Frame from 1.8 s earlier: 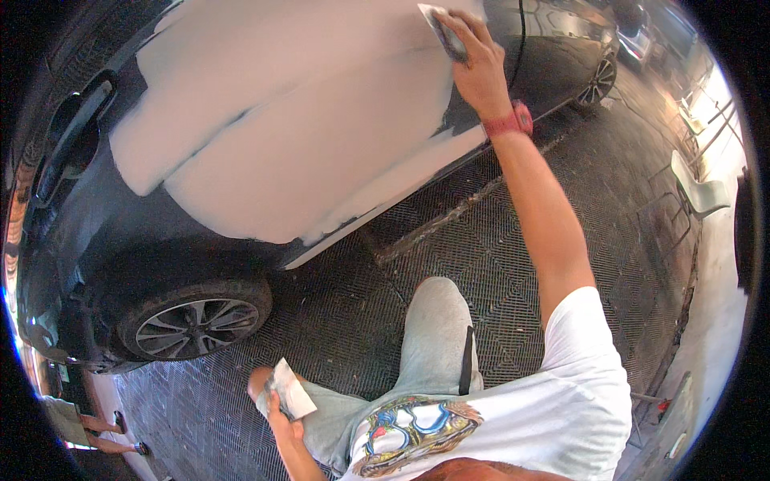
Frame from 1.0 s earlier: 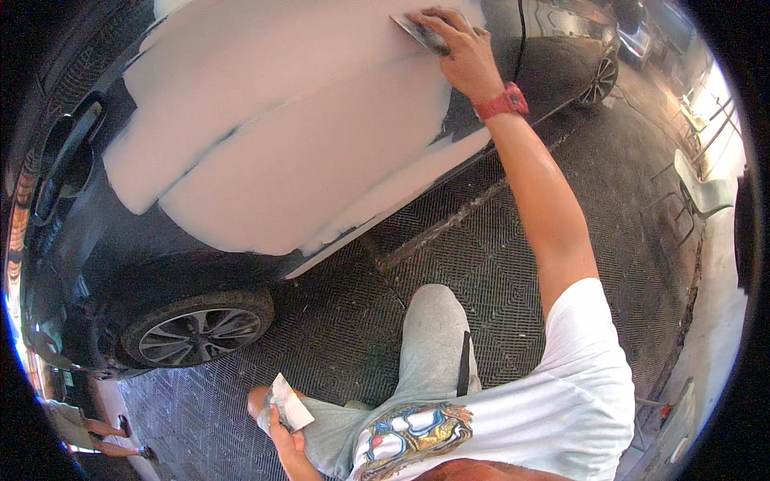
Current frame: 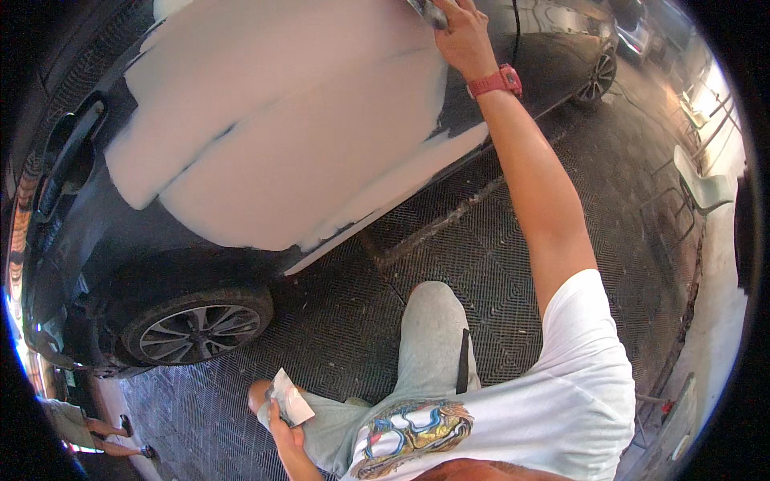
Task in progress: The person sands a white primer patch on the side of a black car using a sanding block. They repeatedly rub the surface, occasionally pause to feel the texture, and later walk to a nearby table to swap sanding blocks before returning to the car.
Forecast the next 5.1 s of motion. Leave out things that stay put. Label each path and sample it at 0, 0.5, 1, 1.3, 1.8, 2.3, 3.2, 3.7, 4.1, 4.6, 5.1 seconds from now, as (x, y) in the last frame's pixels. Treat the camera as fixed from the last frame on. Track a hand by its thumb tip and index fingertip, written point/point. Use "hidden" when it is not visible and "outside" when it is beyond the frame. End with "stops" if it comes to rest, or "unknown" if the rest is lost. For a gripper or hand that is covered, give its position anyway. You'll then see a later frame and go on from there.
dark metal putty spreader: (428, 11) (417, 71) (440, 8) (448, 59) (431, 21) (477, 11) (472, 13) (488, 23) (476, 29) (390, 241) (346, 354)
metal spreader coated with pale putty: (290, 398) (289, 398) (288, 411) (288, 409) (291, 409) (290, 408) (290, 407) (290, 407) (287, 422) (320, 336) (310, 321)
left hand: (270, 400)/(276, 391) (269, 401)/(275, 393) (269, 414)/(275, 406) stops
right hand: (446, 24)/outside (446, 86)/(404, 57) (462, 28)/outside (467, 75)/(439, 44) (454, 40)/(426, 8) (490, 28)/outside (482, 24)/outside (495, 39)/(484, 12) (489, 33)/(477, 16) (411, 255)/(394, 226) (374, 369)/(333, 372)

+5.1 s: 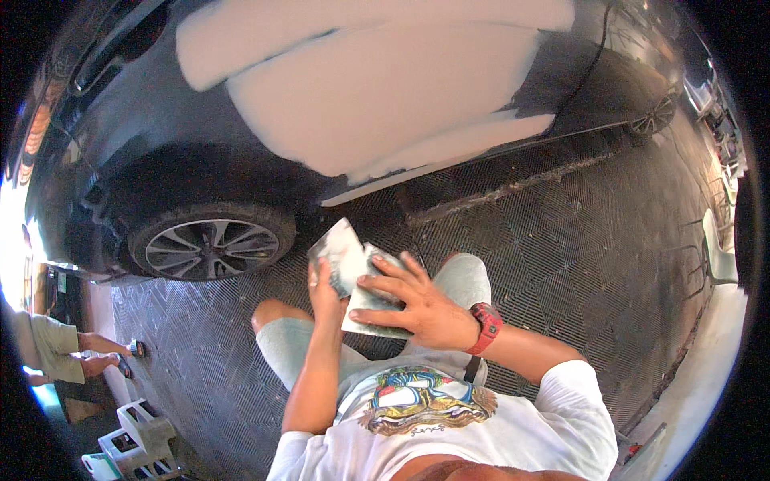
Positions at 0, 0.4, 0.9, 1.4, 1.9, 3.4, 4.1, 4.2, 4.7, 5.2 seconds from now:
dark metal putty spreader: (377, 293) (388, 276) (390, 271) (410, 247) (295, 280) (280, 311) (280, 319) (282, 317) (282, 314) (277, 321)
metal spreader coated with pale putty: (339, 255) (353, 244) (340, 250) (350, 264) (292, 309) (276, 336) (276, 344) (277, 342) (277, 339) (273, 345)
left hand: (321, 257)/(325, 246) (334, 242)/(339, 230) (319, 248)/(323, 239) (331, 257)/(342, 246) (275, 307)/(273, 293) (256, 335)/(255, 322) (256, 342)/(262, 331) (257, 341)/(263, 331) (257, 337)/(262, 325) (255, 343)/(258, 332)
right hand: (398, 316)/(360, 309) (407, 289)/(385, 259) (393, 298)/(362, 286) (420, 265)/(413, 239) (427, 159)/(459, 139) (352, 77)/(417, 76) (475, 30)/(510, 56) unknown

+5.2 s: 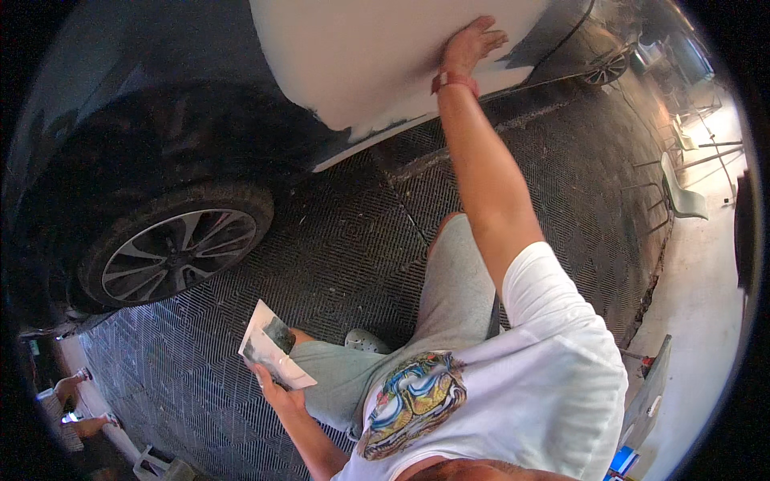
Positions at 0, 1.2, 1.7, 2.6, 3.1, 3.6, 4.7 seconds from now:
dark metal putty spreader: (271, 331) (389, 190) (417, 244) (452, 136) (409, 47) (431, 14) (397, 71)
metal spreader coated with pale putty: (276, 360) (367, 250) (323, 229) (281, 278) (290, 313) stops
left hand: (255, 365)/(252, 349) (329, 249)/(343, 228) (309, 232)/(309, 219) (262, 283)/(258, 268) (272, 312)/(275, 300) (274, 306)/(275, 294) (271, 310)/(270, 297)
right hand: (482, 17)/(501, 34) (400, 203)/(395, 173) (438, 270)/(396, 274) (447, 154)/(453, 107) (418, 73)/(386, 28) (434, 49)/outside (406, 101)/(367, 62)

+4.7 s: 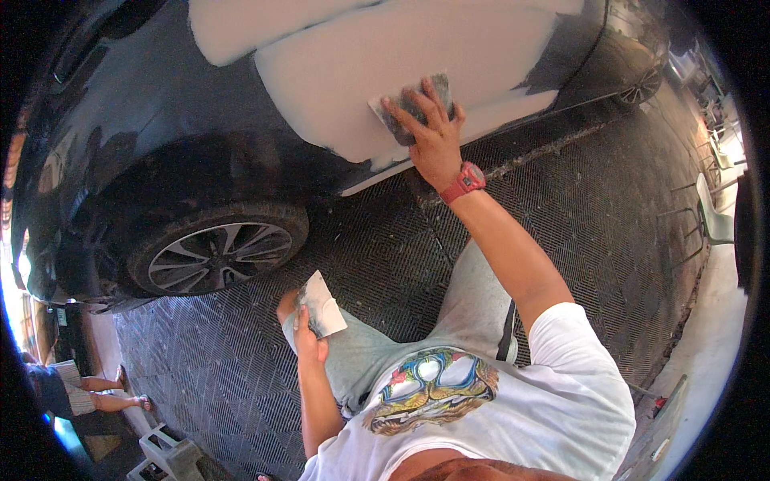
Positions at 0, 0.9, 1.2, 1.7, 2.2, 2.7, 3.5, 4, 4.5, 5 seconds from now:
dark metal putty spreader: (413, 107) (406, 110) (422, 77) (408, 52) (429, 113) (457, 31) (446, 104) (456, 29) (431, 115) (493, 35)
metal spreader coated with pale putty: (320, 305) (321, 306) (319, 309) (321, 311) (318, 315) (316, 317) stops
left hand: (303, 306)/(303, 296) (302, 308)/(305, 299) (302, 311)/(303, 300) (302, 311)/(305, 301) (300, 316)/(302, 306) (296, 319)/(300, 310) stops
right hand: (423, 132)/(385, 101) (414, 137)/(379, 106) (431, 110)/(398, 66) (416, 83)/(378, 41) (435, 135)/(412, 104) (463, 62)/(444, 17) (449, 124)/(433, 91) (466, 59)/(445, 15) (434, 142)/(414, 112) (497, 61)/(484, 22)

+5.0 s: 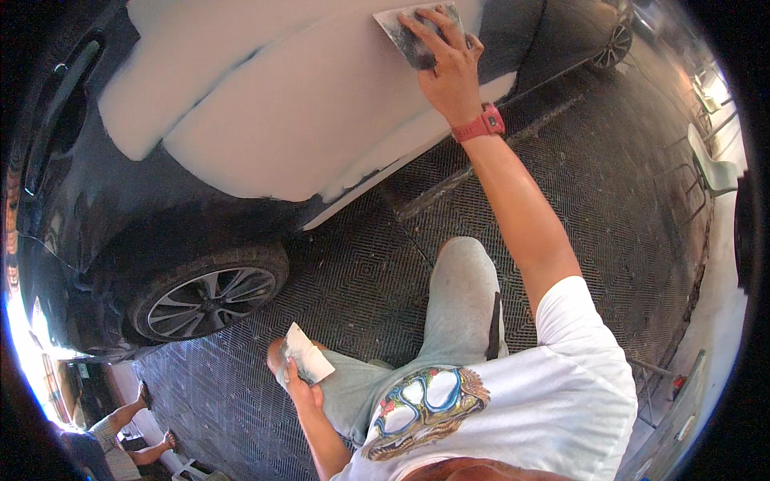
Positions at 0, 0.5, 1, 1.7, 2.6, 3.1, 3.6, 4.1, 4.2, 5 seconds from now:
dark metal putty spreader: (419, 34) (409, 77) (419, 48) (405, 105) (449, 31) (460, 69) (447, 24) (461, 73) (471, 43) (466, 71)
metal spreader coated with pale putty: (306, 356) (305, 362) (306, 363) (308, 362) (307, 372) (310, 371) (312, 368) stops
left hand: (287, 359)/(289, 349) (288, 366)/(287, 356) (288, 367)/(285, 357) (289, 366)/(289, 356) (288, 375)/(288, 368) (293, 374)/(286, 364) (297, 371)/(291, 361) (299, 368)/(287, 355) stops
right hand: (432, 61)/(403, 22) (417, 100)/(393, 71) (430, 74)/(406, 38) (415, 127)/(386, 101) (463, 56)/(442, 19) (459, 93)/(446, 62) (459, 52)/(433, 18) (466, 98)/(448, 68) (479, 68)/(461, 35) (471, 90)/(459, 59)

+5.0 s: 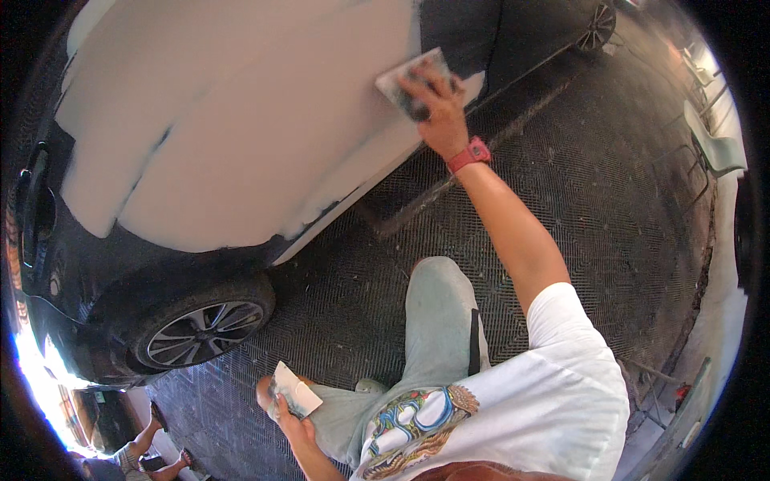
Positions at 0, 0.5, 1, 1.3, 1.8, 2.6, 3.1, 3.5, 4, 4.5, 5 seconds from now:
dark metal putty spreader: (415, 83) (388, 43) (422, 47) (406, 40) (362, 264) (377, 260) (426, 109) (414, 112) (441, 78) (367, 130) (292, 212)
metal spreader coated with pale putty: (295, 391) (295, 395) (297, 395) (294, 398) (323, 311) (338, 301) (304, 371) (296, 389) stops
left hand: (281, 394)/(270, 382) (280, 398)/(270, 387) (282, 398)/(273, 387) (281, 401)/(271, 389) (299, 318)/(298, 307) (323, 293)/(322, 284) (287, 376)/(279, 362) (279, 391)/(280, 382) (279, 394)/(279, 386) stops
right hand: (426, 103)/(402, 72) (411, 73)/(376, 39) (431, 72)/(411, 41) (432, 63)/(404, 31) (389, 279)/(354, 267) (395, 290)/(360, 275) (416, 129)/(427, 102) (402, 129)/(411, 95) (434, 95)/(437, 65) (363, 153)/(369, 115) (292, 230)/(289, 191)

